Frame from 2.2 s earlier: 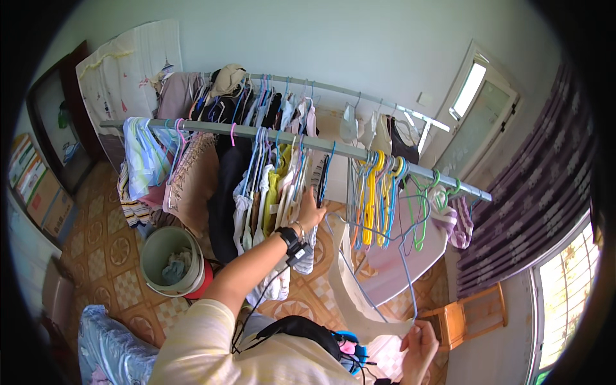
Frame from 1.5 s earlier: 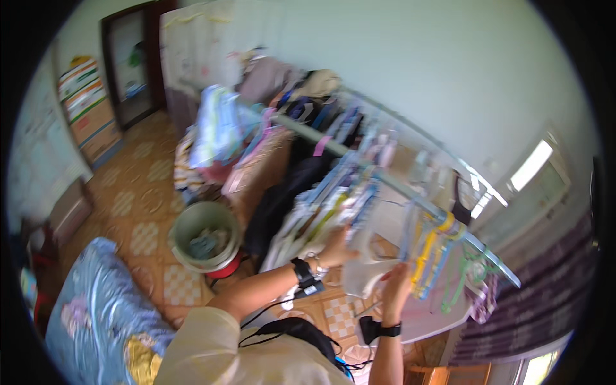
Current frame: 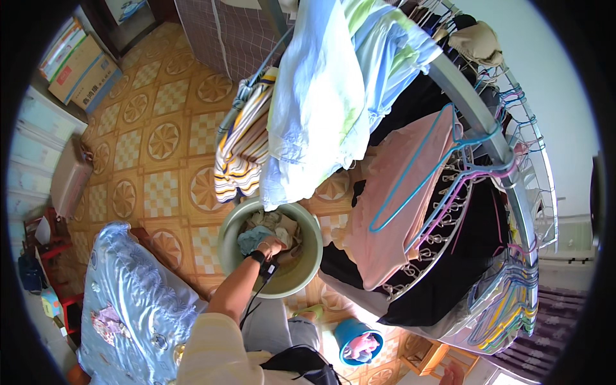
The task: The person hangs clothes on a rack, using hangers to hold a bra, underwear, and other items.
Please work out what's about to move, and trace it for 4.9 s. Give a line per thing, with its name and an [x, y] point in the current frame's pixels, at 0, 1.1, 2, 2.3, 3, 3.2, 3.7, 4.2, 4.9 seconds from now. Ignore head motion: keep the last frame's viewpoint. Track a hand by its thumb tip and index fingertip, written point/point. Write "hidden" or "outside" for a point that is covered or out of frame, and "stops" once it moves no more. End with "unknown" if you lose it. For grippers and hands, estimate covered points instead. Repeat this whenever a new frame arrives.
white underwear: [272, 223] [307, 307] [427, 383] outside outside outside outside [448, 379] [438, 360]
left hand: [279, 247]/[282, 248] [279, 300]/[289, 270] [400, 378]/[400, 369] [410, 382]/[427, 372] outside [465, 384]/[463, 383] outside/[457, 381] [446, 353]/[450, 350] [444, 356]/[448, 351]
right hand: [451, 373]/[453, 366] [354, 293]/[334, 282] outside outside outside outside outside outside [498, 316]/[500, 310]

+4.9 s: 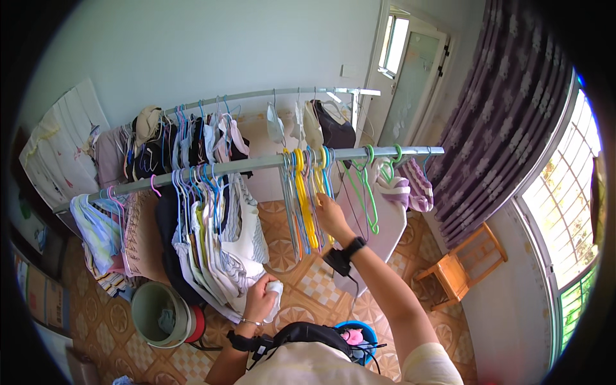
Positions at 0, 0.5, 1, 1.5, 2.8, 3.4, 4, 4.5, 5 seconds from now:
white underwear: [272, 298] [271, 303] [271, 265] [292, 285] [328, 291] [312, 312] [268, 313] [215, 306] [244, 310]
pale pink hanger: [321, 197] [339, 181] [313, 285] [321, 283] [356, 252] [323, 283] [274, 271] [252, 281] [289, 294]
left hand: [274, 290]/[275, 284] [257, 288]/[258, 279] [269, 242]/[261, 238] [289, 256]/[286, 249] [298, 259]/[288, 255] [276, 299]/[271, 290] [219, 290]/[214, 282] [255, 315]/[250, 302] [261, 328]/[268, 321]
right hand: [317, 206]/[317, 201] [331, 201]/[334, 198] [344, 310]/[340, 312] [335, 294]/[329, 298] [368, 254]/[369, 254] [345, 283]/[343, 288] [351, 287]/[343, 277] [249, 281]/[247, 285] [294, 291]/[288, 297]

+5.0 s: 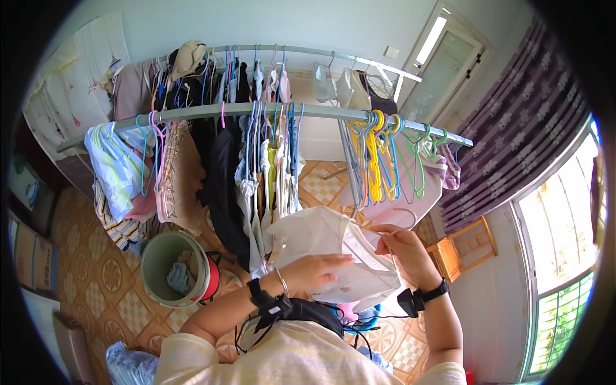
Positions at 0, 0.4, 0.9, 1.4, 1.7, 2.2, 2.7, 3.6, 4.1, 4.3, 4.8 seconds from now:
white underwear: [332, 252] [383, 231] [339, 220] [296, 210] hidden hidden hidden [313, 161] stops
pale pink hanger: [377, 236] [423, 208] [356, 167] [302, 132] hidden hidden hidden hidden hidden [308, 123] [308, 123]
light blue underwear: [179, 278] [179, 278] [179, 278] [179, 278] [187, 280] [182, 280] [135, 229] [330, 215] [405, 220] [402, 214] [418, 201]
left hand: [335, 274]/[344, 265] [353, 264]/[367, 232] [265, 260]/[263, 248] [194, 293]/[194, 295] [204, 285]/[204, 287] [197, 290]/[198, 289] [141, 273]/[149, 257] [286, 183]/[283, 180] [332, 192]/[343, 184] [355, 187]/[360, 189] [419, 201]/[427, 194]
right hand: [384, 233]/[375, 239] [436, 207]/[426, 216] [363, 164]/[358, 155] [321, 128]/[322, 125] [352, 147]/[363, 137] [230, 154]/[245, 149] [162, 254]/[150, 237] [378, 229]/[378, 218] [448, 243]/[449, 236] [434, 241]/[433, 234] [412, 219]/[416, 207]

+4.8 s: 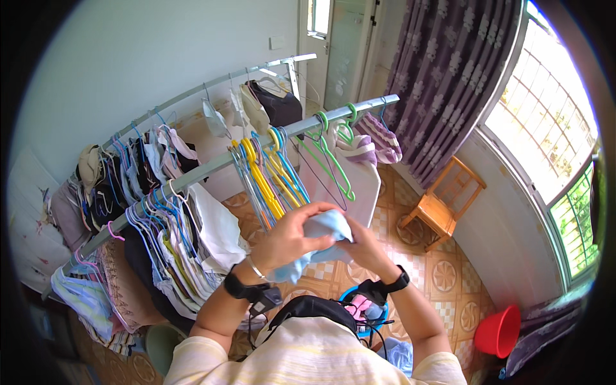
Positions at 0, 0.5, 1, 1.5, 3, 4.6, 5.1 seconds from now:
light blue underwear: [322, 236] [318, 237] [315, 247] [316, 262] [257, 287] [260, 251] [289, 251]
whitish thin hanger: hidden hidden hidden hidden [298, 181] [371, 245] [353, 233]
left hand: [325, 235]/[335, 218] [248, 222]/[257, 208] [246, 235]/[249, 216] [240, 267]/[245, 262] [235, 272]/[238, 268] [250, 214]/[240, 214] [304, 232]/[283, 215]
right hand: [339, 244]/[339, 227] [385, 221]/[382, 212] [386, 247]/[379, 235] [385, 238]/[372, 234] [299, 185]/[301, 186] [402, 249]/[401, 257] [377, 230]/[376, 241]

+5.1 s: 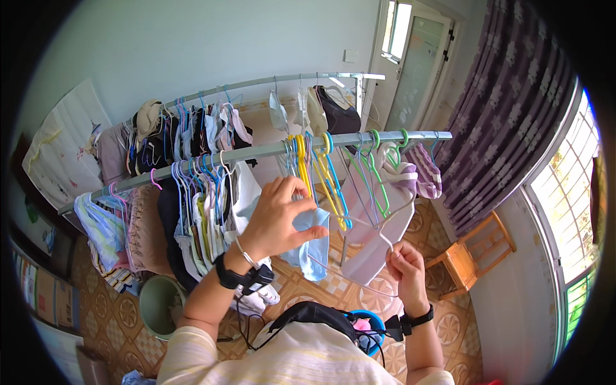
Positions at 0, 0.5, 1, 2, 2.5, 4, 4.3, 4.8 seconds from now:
light blue underwear: [306, 241] [310, 226] [293, 232] [324, 270] [314, 282] hidden hidden hidden
whitish thin hanger: [371, 245] [409, 219] [364, 200] [368, 250] [339, 256] hidden hidden hidden
beige bra: hidden hidden hidden [172, 315] [172, 315] [193, 319] [191, 315] [171, 314]
left hand: [326, 228]/[311, 207] [325, 201]/[341, 183] [271, 181]/[274, 172] [258, 229]/[277, 230] [250, 257]/[257, 260] [199, 318]/[198, 319] [194, 313]/[192, 311] [173, 315]/[174, 316]
right hand: [393, 250]/[390, 260] [337, 280]/[346, 268] [360, 268]/[365, 262] [385, 260]/[375, 267] [357, 258]/[347, 265] [210, 210]/[229, 194] [178, 221]/[191, 209] [165, 243]/[171, 242]

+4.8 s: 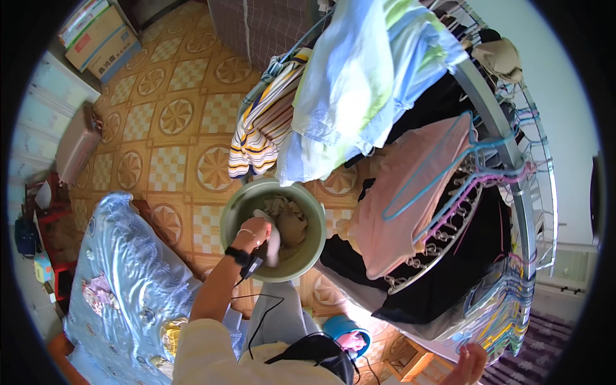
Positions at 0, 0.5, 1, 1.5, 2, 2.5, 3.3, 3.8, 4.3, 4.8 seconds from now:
beige bra: [270, 237] [341, 335] outside outside outside outside outside [439, 384] outside outside
left hand: [267, 232]/[265, 234] [297, 344]/[294, 343] [396, 374]/[393, 363] outside/[451, 377] outside outside [433, 364]/[422, 379] [446, 371]/[448, 360] outside/[450, 373] outside/[448, 373]
right hand: [476, 358]/[475, 351] [362, 315]/[343, 302] outside/[444, 365] outside outside outside outside/[445, 384] outside outside [424, 384]/[422, 379]

